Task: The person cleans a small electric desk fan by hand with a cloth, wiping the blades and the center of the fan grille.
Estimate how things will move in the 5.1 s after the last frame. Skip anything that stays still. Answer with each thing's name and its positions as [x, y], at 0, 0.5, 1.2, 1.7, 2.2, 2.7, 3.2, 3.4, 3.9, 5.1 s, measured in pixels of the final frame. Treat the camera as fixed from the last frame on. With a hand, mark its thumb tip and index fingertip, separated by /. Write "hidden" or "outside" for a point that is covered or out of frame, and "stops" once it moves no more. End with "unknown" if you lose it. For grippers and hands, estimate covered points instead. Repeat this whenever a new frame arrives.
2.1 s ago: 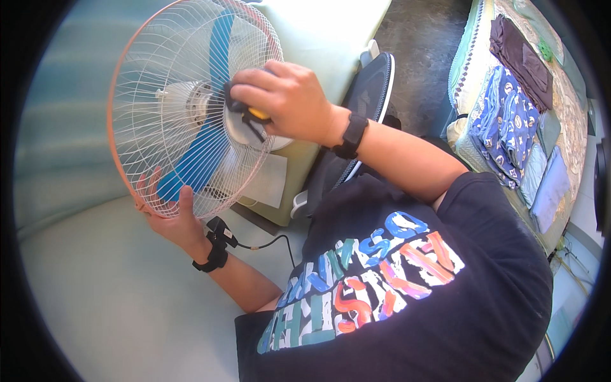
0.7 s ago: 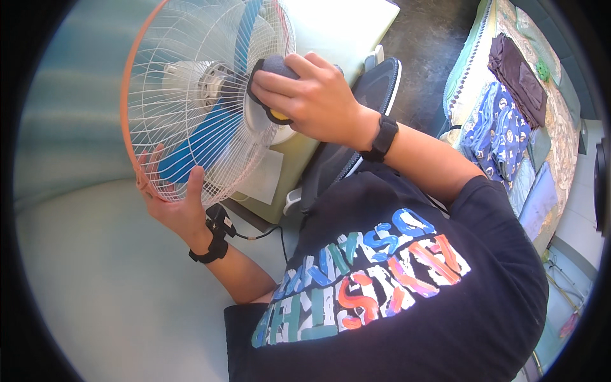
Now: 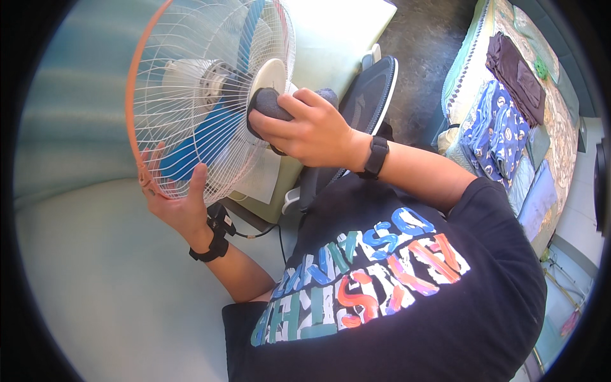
gray and yellow cleaning cloth: [270, 113] [273, 124] [273, 119] [283, 124] [280, 125] [277, 120] [281, 124] [275, 119] [267, 112] [258, 114]
right hand: [278, 135]/[263, 124] [282, 145]/[268, 132] [284, 136]/[260, 120] [293, 140]/[269, 126] [293, 144]/[266, 129] [291, 137]/[264, 118] [295, 139]/[266, 123] [281, 135]/[264, 116] [276, 124]/[257, 102] [272, 127]/[248, 103]

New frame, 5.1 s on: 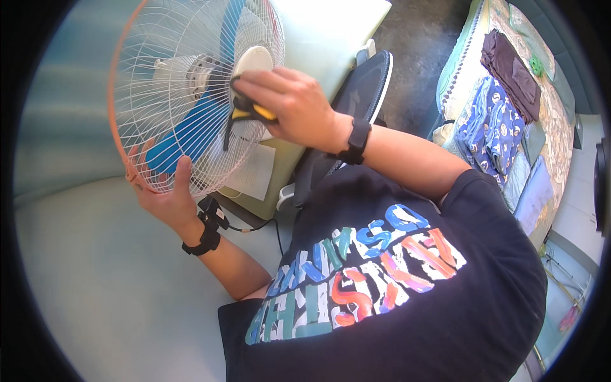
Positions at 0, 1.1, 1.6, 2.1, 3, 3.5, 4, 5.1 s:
white desk fan with blue blades and orange rim: [200, 81] [205, 82] [201, 82] [202, 85] [202, 84] [200, 81] [202, 85] [201, 63]
gray and yellow cleaning cloth: [250, 102] [289, 98] [277, 131] [270, 136] [303, 23] [288, 53] [306, 78] [201, 112]
left hand: [182, 151]/[135, 145] [188, 145]/[140, 141] [187, 146]/[138, 141] [200, 145]/[144, 139] [212, 143]/[152, 139] [215, 142]/[152, 137] [222, 142]/[155, 137] [237, 139]/[179, 128]
right hand: [265, 116]/[239, 90] [281, 87]/[278, 90] [267, 124]/[260, 129] [264, 139]/[257, 132] [296, 4]/[285, 14] [299, 61]/[272, 39] [303, 85]/[293, 73] [229, 126]/[180, 126]

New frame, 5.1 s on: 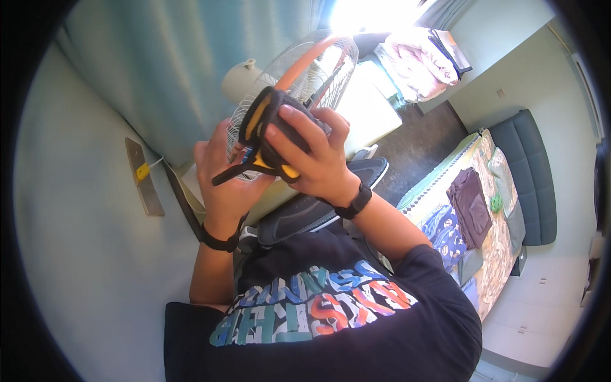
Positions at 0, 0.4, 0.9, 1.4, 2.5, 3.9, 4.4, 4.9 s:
white desk fan with blue blades and orange rim: [291, 95] [279, 107] [278, 107] [279, 107] [269, 122] stops
gray and yellow cleaning cloth: [277, 132] [306, 153] [308, 152] [317, 156] [304, 186] [311, 184] [314, 163] [306, 169]
left hand: [271, 168]/[242, 127] [266, 163]/[221, 121] [268, 164]/[218, 121] [266, 168]/[217, 123] [225, 215]/[186, 160] [242, 209]/[201, 173] [251, 199]/[206, 161] [246, 199]/[207, 160]
right hand: [279, 156]/[265, 131] [304, 165]/[300, 145] [309, 167]/[312, 131] [317, 167]/[321, 135] [313, 200]/[305, 171] [324, 196]/[311, 172] [314, 166]/[319, 136] [314, 181]/[304, 154]

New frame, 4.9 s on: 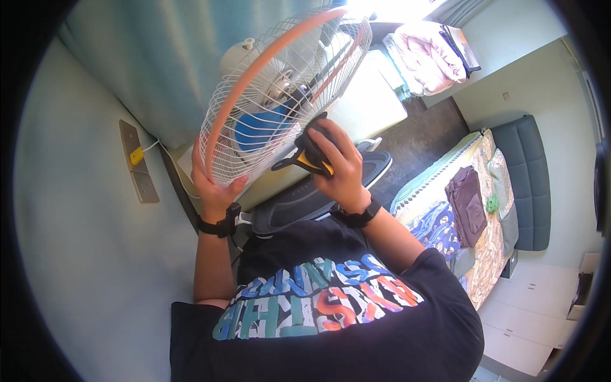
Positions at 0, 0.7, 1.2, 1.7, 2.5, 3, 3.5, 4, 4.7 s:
white desk fan with blue blades and orange rim: [278, 95] [279, 96] [279, 99] [287, 104] [290, 102] [293, 115] [293, 118] [300, 105] [291, 114]
gray and yellow cleaning cloth: [312, 147] [308, 151] [300, 171] [302, 175] [273, 186] [370, 57] [291, 127] [289, 161] [310, 112]
left hand: [245, 177]/[204, 133] [247, 179]/[206, 136] [248, 190]/[238, 161] [256, 174]/[214, 116] [257, 172]/[218, 136] [269, 189]/[228, 147] [276, 197]/[236, 151] [270, 185]/[239, 154] [276, 191]/[239, 150]
right hand: [320, 162]/[312, 131] [317, 167]/[309, 132] [310, 182]/[298, 156] [312, 190]/[300, 161] [279, 178]/[262, 174] [378, 64]/[384, 25] [286, 145]/[290, 111] [275, 182]/[268, 173] [323, 109]/[310, 80]

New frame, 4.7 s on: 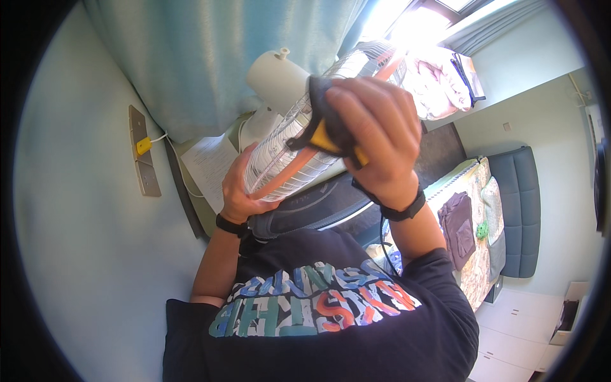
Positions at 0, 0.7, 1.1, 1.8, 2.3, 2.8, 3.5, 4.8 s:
white desk fan with blue blades and orange rim: [305, 122] [319, 125] [318, 122] [318, 121] [315, 119] [313, 116] [311, 109] [305, 105]
gray and yellow cleaning cloth: [334, 122] [405, 60] [403, 61] [405, 73] [377, 95] [356, 112] [346, 121] [297, 178]
left hand: [281, 194]/[253, 150] [279, 199]/[251, 145] [276, 199]/[248, 145] [268, 202]/[242, 144] [265, 199]/[237, 142] [266, 198]/[238, 143] [274, 191]/[243, 142] [267, 188]/[238, 141]
right hand: [345, 122]/[340, 95] [401, 49]/[400, 44] [404, 44]/[393, 40] [398, 61]/[393, 63] [374, 82]/[365, 86] [359, 102]/[349, 104] [347, 106]/[344, 104] [290, 166]/[281, 166]

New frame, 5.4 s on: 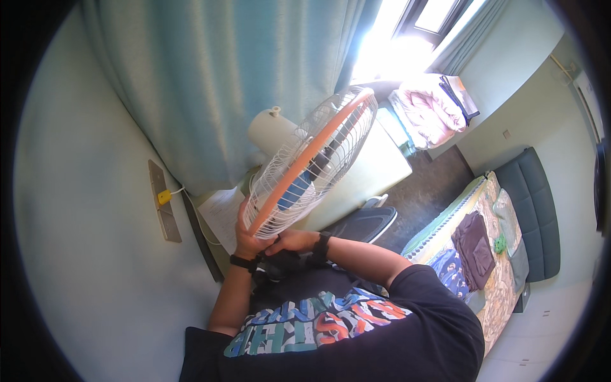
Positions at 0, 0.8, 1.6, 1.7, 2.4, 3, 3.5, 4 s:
gray and yellow cleaning cloth: [278, 259] [273, 262] [264, 252] [265, 251] [280, 225] [268, 184] [285, 181] [306, 162]
left hand: [281, 235]/[249, 196] [270, 241]/[238, 193] [227, 224]/[245, 193] [233, 222]/[245, 193] [276, 225]/[248, 190] [279, 230]/[252, 198] stops
right hand: [267, 252]/[255, 236] [260, 257]/[252, 242] [264, 260]/[265, 250] [264, 259]/[265, 249] [280, 210]/[271, 212] [295, 198]/[280, 167] [297, 206]/[273, 188] [317, 185]/[294, 164]

